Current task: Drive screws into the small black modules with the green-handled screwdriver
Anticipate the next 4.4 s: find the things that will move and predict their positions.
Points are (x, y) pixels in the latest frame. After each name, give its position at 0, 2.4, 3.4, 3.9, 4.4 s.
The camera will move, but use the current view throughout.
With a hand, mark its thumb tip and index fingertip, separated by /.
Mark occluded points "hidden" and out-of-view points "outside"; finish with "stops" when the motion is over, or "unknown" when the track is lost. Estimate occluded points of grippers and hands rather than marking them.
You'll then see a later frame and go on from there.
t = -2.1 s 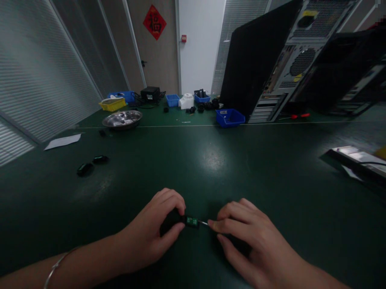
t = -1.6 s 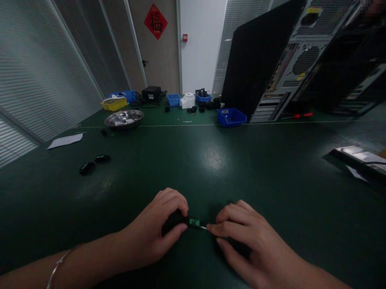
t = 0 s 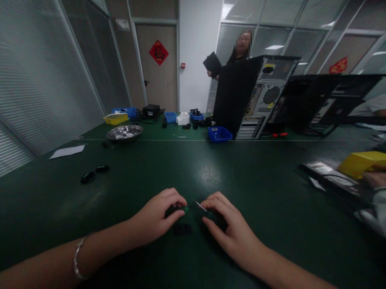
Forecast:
small black module with green circuit board: (182, 228) (86, 181) stops
small black module with green circuit board: (88, 177) (88, 177) (88, 177) (82, 170) (176, 223)
left hand: (182, 212)/(187, 209) (78, 186)/(89, 182) (80, 185)/(85, 181) (91, 166)/(91, 164) (179, 233)/(185, 220)

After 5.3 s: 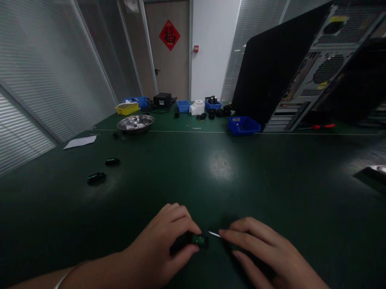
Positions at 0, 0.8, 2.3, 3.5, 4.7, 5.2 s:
green-handled screwdriver: (241, 248) (245, 257) (246, 244) (247, 256) (247, 250) (246, 257)
small black module with green circuit board: (198, 240) (199, 243) (203, 250) (202, 237) (199, 256) (200, 237)
left hand: (192, 245)/(202, 239) (192, 246)/(204, 240) (191, 240)/(208, 230) (194, 241)/(203, 235) (188, 251)/(220, 249) (194, 241)/(201, 236)
right hand: (237, 253)/(214, 237) (240, 258)/(215, 250) (238, 246)/(222, 234) (241, 262)/(217, 248) (241, 255)/(224, 241) (241, 263)/(220, 253)

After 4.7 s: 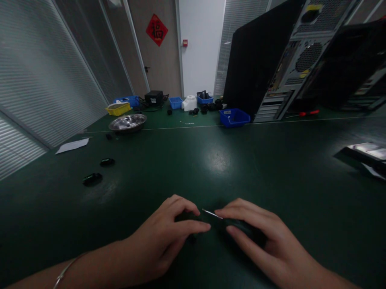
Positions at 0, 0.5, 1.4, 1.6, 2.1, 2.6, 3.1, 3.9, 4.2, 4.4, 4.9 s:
green-handled screwdriver: (234, 224) (233, 230) (236, 237) (236, 239) (234, 226) (232, 228) (232, 233) stops
small black module with green circuit board: (193, 235) (193, 220) (196, 228) (196, 231) (190, 217) (191, 219) (193, 226) (193, 228) (193, 228) (195, 230) (188, 237)
left hand: (183, 234)/(211, 227) (188, 224)/(195, 219) (192, 235)/(200, 227) (191, 238)/(199, 228) (192, 230)/(194, 194) (190, 226)/(195, 217) (177, 215)/(196, 215) (174, 226)/(197, 222) (175, 224)/(192, 223) (185, 230)/(201, 230) (183, 246)/(198, 243)
right hand: (229, 229)/(213, 219) (230, 236)/(210, 230) (228, 241)/(205, 237) (228, 242)/(206, 237) (232, 232)/(211, 219) (229, 235)/(210, 224) (229, 239)/(209, 228) stops

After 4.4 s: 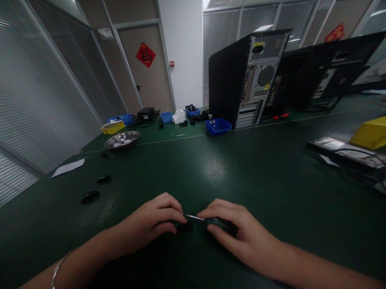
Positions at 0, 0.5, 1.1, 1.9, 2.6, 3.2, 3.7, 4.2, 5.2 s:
small black module with green circuit board: (183, 226) (177, 232) (142, 248) (65, 198) (74, 203) stops
left hand: (175, 228)/(188, 225) (173, 241)/(186, 236) (137, 257)/(144, 243) (69, 199)/(64, 195) (76, 200)/(73, 197) (71, 204)/(71, 196) (69, 208)/(71, 199) (68, 208)/(71, 198) (62, 215)/(70, 207)

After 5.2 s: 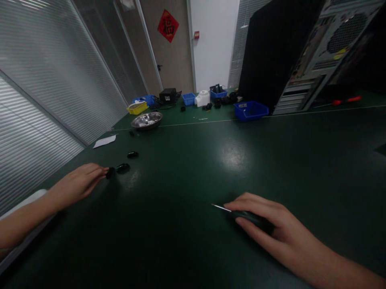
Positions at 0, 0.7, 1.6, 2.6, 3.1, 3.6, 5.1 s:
left hand: (103, 180)/(108, 175) (106, 175)/(108, 168) (106, 174)/(111, 167) (108, 173)/(113, 166) (115, 170)/(119, 166) (115, 171)/(124, 165) (118, 170)/(124, 166)

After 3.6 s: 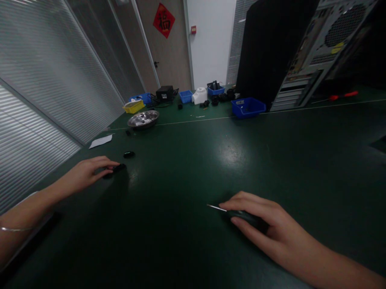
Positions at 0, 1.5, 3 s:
small black module with green circuit board: (119, 167) (120, 166) (208, 209)
left hand: (110, 171)/(120, 165) (114, 170)/(121, 166) (211, 215)/(223, 211)
right hand: (233, 218)/(217, 211) (233, 219)/(217, 210) (237, 216)/(220, 201)

